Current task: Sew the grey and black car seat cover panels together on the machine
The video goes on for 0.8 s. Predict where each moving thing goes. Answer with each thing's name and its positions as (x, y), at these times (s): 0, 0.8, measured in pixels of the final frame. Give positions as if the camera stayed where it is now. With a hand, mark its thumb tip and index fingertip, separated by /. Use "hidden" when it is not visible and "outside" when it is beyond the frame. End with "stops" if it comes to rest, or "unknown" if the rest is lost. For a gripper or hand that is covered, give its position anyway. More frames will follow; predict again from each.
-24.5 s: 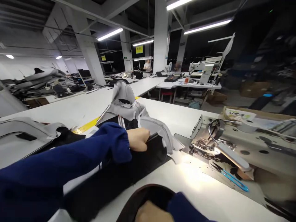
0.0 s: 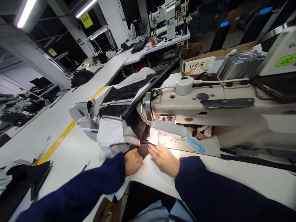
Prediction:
left hand: (140, 157)/(135, 159) (150, 145)/(157, 142)
right hand: (151, 157)/(149, 149) (151, 163)/(151, 156)

